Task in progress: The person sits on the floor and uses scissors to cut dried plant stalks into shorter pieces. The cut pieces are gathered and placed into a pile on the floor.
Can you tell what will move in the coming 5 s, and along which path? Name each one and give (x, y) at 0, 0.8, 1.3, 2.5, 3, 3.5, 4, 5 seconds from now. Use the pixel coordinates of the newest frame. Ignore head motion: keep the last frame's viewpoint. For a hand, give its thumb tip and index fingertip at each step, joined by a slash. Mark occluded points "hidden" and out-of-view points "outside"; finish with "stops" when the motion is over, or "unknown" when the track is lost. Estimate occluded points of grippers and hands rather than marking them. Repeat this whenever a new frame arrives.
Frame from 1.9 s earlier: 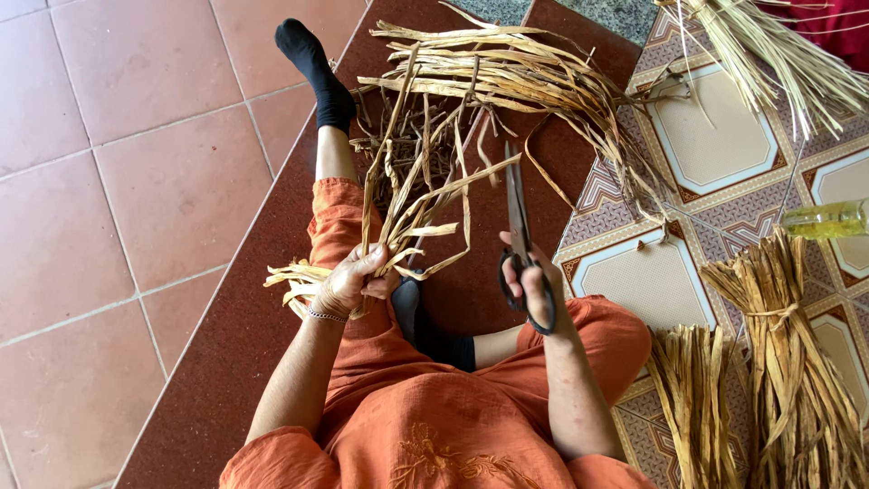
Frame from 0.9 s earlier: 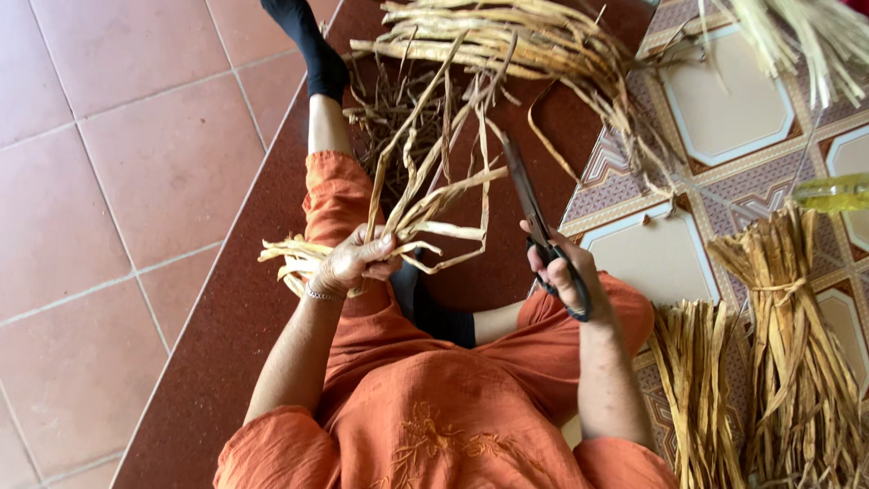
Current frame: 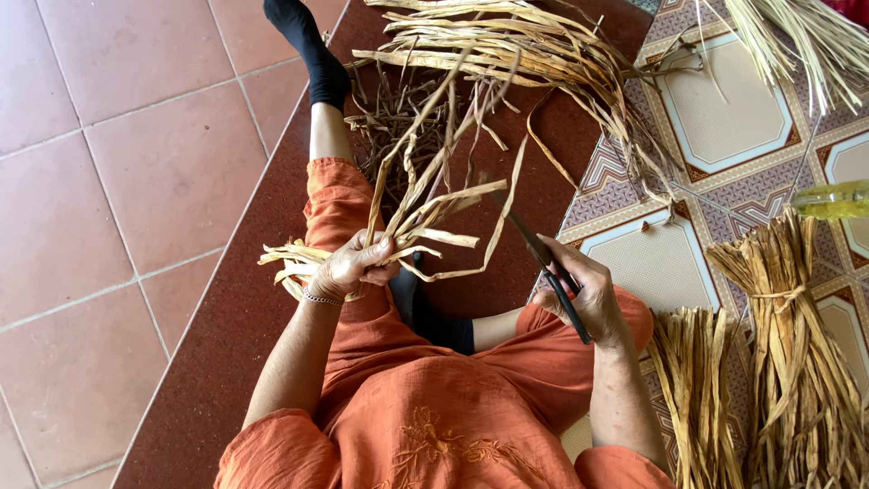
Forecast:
large black-handled scissors: (545, 262) (544, 276) (538, 256) (528, 229) (549, 213) (568, 258) (539, 240) (501, 232)
small bunch of dried stalks: (403, 225) (414, 245) (413, 236) (418, 244) (401, 229) (376, 219) (384, 224) (391, 205)
left hand: (388, 241)/(389, 260) (400, 255)/(381, 276) (395, 247)/(379, 267) (405, 260)/(386, 280) (394, 244)/(394, 261) (385, 239)/(378, 246) (384, 249)/(391, 247) (395, 210)/(420, 220)
right hand: (535, 300)/(542, 239) (553, 312)/(528, 266) (546, 296)/(528, 257) (518, 259)/(530, 210) (550, 239)/(536, 217) (599, 281)/(548, 253) (556, 258)/(522, 230) (491, 256)/(516, 230)

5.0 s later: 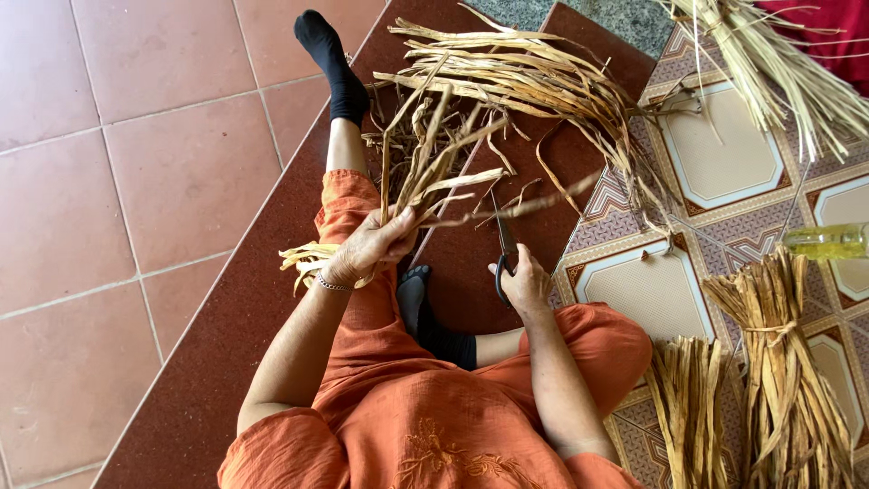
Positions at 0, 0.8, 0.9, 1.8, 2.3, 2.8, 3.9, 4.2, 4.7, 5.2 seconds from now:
large black-handled scissors: (504, 244) (507, 246) (507, 246) (507, 246) (507, 246) (511, 244) (477, 256) (477, 260) (484, 259) (488, 258)
small bunch of dried stalks: (407, 206) (453, 231) (469, 246) (427, 266) (418, 279) (417, 280) (422, 285) (421, 283) (422, 288) (428, 278)
left hand: (411, 211)/(433, 223) (494, 240)/(493, 223) (509, 249)/(510, 235) (347, 201)/(362, 192) (390, 192)/(388, 189) (398, 202)/(404, 205) (437, 240)/(433, 233) (438, 240)/(438, 237) (447, 241)/(447, 254) (423, 220)/(433, 230)
right hand: (492, 267)/(518, 244) (450, 275)/(464, 241) (446, 260)/(451, 233) (490, 290)/(486, 289) (481, 356)/(449, 356) (511, 275)/(526, 250) (483, 289)/(467, 246) (478, 279)/(464, 260) (477, 289)/(484, 242) (477, 280)/(484, 247)

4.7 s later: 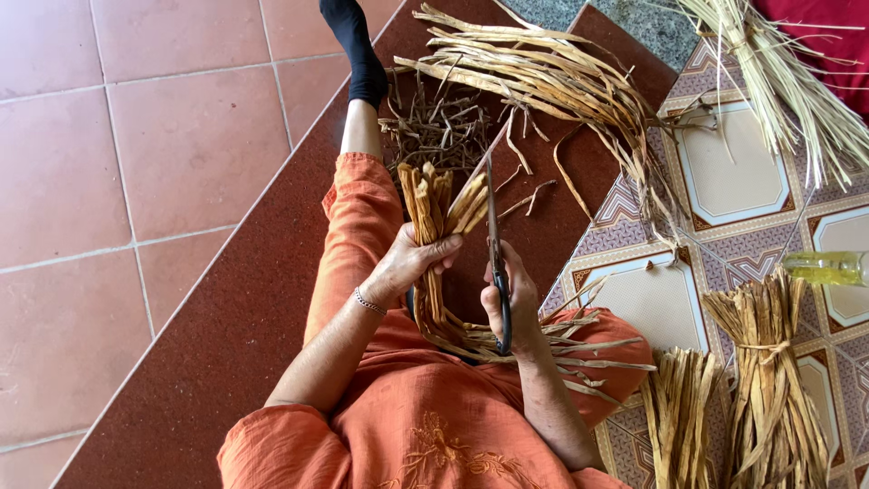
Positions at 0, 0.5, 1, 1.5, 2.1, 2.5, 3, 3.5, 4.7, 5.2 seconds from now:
large black-handled scissors: (496, 258) (499, 257) (492, 248) (511, 227) (517, 229) (491, 256) (495, 252) (504, 249) (489, 257) (527, 204)
small bunch of dried stalks: (430, 283) (437, 273) (427, 277) (437, 267) (440, 273) (437, 261) (435, 274) (433, 273) (442, 269) (460, 266)
left hand: (459, 237)/(457, 250) (437, 215)/(445, 225) (443, 212)/(442, 231) (443, 201)/(445, 228) (454, 213)/(454, 214) (451, 204)/(453, 214) (461, 219)/(461, 227) (463, 225)/(459, 236) (470, 230)/(460, 211) (477, 249)/(482, 200)
right hand: (488, 287)/(495, 241) (486, 278)/(494, 245) (483, 273)/(490, 232) (503, 248)/(492, 231) (494, 255)/(500, 227) (493, 271)/(478, 249) (493, 284)/(494, 240) (491, 278)/(507, 228) (474, 277)/(486, 243) (481, 234)/(515, 203)

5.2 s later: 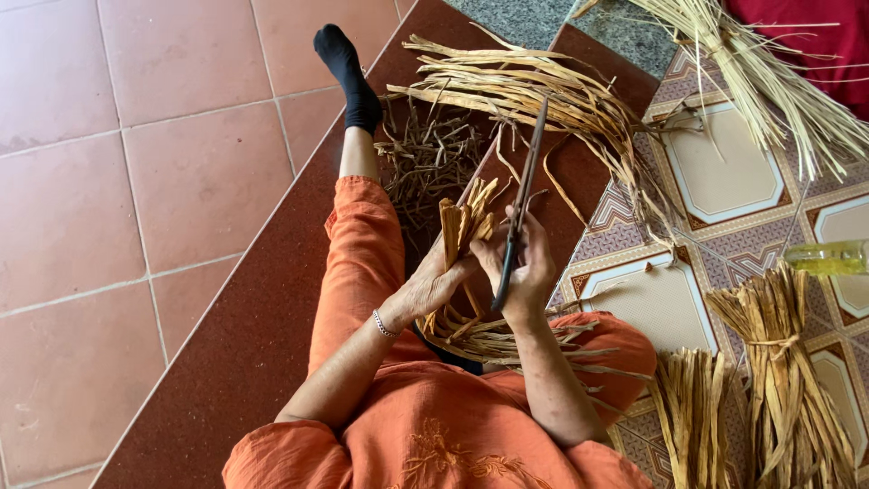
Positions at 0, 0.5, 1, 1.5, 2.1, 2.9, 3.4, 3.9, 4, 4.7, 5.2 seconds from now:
large black-handled scissors: (519, 215) (531, 208) (518, 220) (478, 267) (494, 266) (544, 223) (506, 237) (498, 262) (498, 262) (504, 249) (511, 255)
small bunch of dried stalks: (459, 278) (442, 282) (438, 284) (430, 282) (433, 277) (446, 287) (431, 281) (426, 280) (426, 280) (410, 275) (426, 274)
left hand: (474, 260)/(477, 213) (464, 254)/(459, 246) (459, 247)/(457, 243) (445, 236)/(442, 237) (449, 233)/(454, 235) (467, 271)/(464, 227) (453, 248)/(454, 239) (441, 242)/(438, 233) (440, 241)/(437, 231) (419, 243)/(414, 224) (403, 224)/(405, 217)
right hand: (477, 246)/(508, 214) (491, 236)/(511, 210) (497, 249)/(500, 220) (483, 288)/(472, 253) (485, 281)/(478, 261) (499, 238)/(516, 225) (498, 260)/(494, 236) (498, 289)/(492, 252) (498, 288)/(490, 255) (505, 266)/(513, 237) (411, 314)/(436, 255)

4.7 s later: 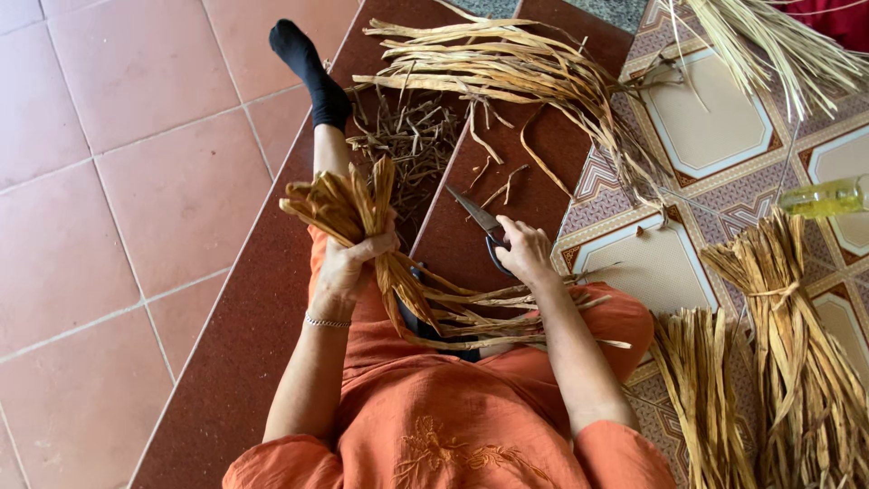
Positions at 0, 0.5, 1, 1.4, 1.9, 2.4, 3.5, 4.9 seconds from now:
large black-handled scissors: (492, 228) (526, 244) stops
small bunch of dried stalks: (388, 269) (404, 266) (505, 286) (739, 456) (699, 452) (725, 439) hidden hidden
large bunch of long dried stalks: (513, 65) (513, 65) (513, 65) (513, 65) (513, 65) (513, 65) (513, 65) outside
left hand: (393, 235)/(386, 216) (371, 218)/(373, 211) (363, 195)/(371, 197) (646, 311)/(645, 313) (535, 251)/(541, 243) (458, 202)/(461, 200) (461, 170)/(477, 102) outside
right hand: (495, 246)/(500, 215) (396, 307)/(413, 245) (568, 308)/(567, 312) outside outside (702, 421)/(755, 412) (508, 265)/(502, 258) (527, 267)/(516, 258)

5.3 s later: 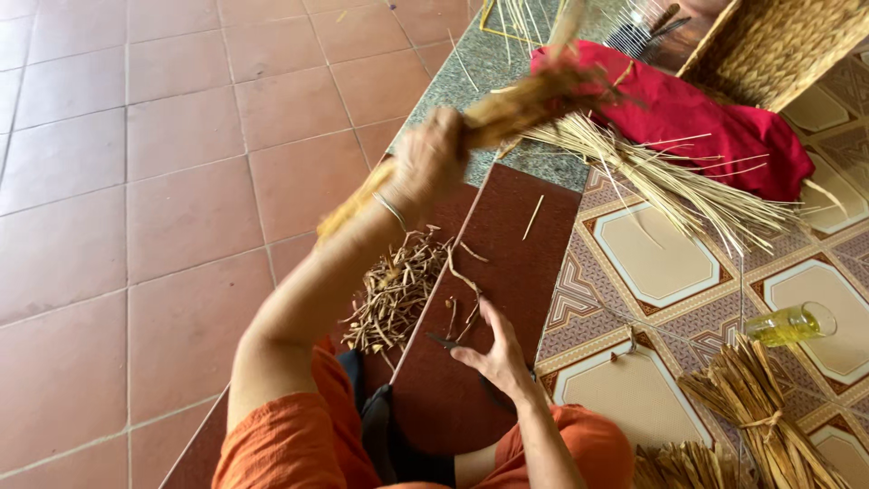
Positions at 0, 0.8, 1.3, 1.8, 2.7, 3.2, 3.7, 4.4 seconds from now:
large bunch of long dried stalks: (475, 129) (536, 275) (565, 216) (510, 238) (462, 314) (457, 329) stops
left hand: (463, 142)/(454, 130) (487, 345)/(494, 249) (481, 354)/(468, 263) (477, 320)/(464, 262) (461, 355)/(463, 354) (432, 377)/(433, 375) (443, 377)/(434, 374) (437, 390)/(441, 384)
right hand: (454, 354)/(486, 301) (518, 266)/(514, 255) (472, 302)/(483, 254) (489, 239)/(504, 222) (465, 376)/(457, 369) (459, 399)/(457, 391) (453, 399)/(453, 394) (449, 398)/(453, 396)

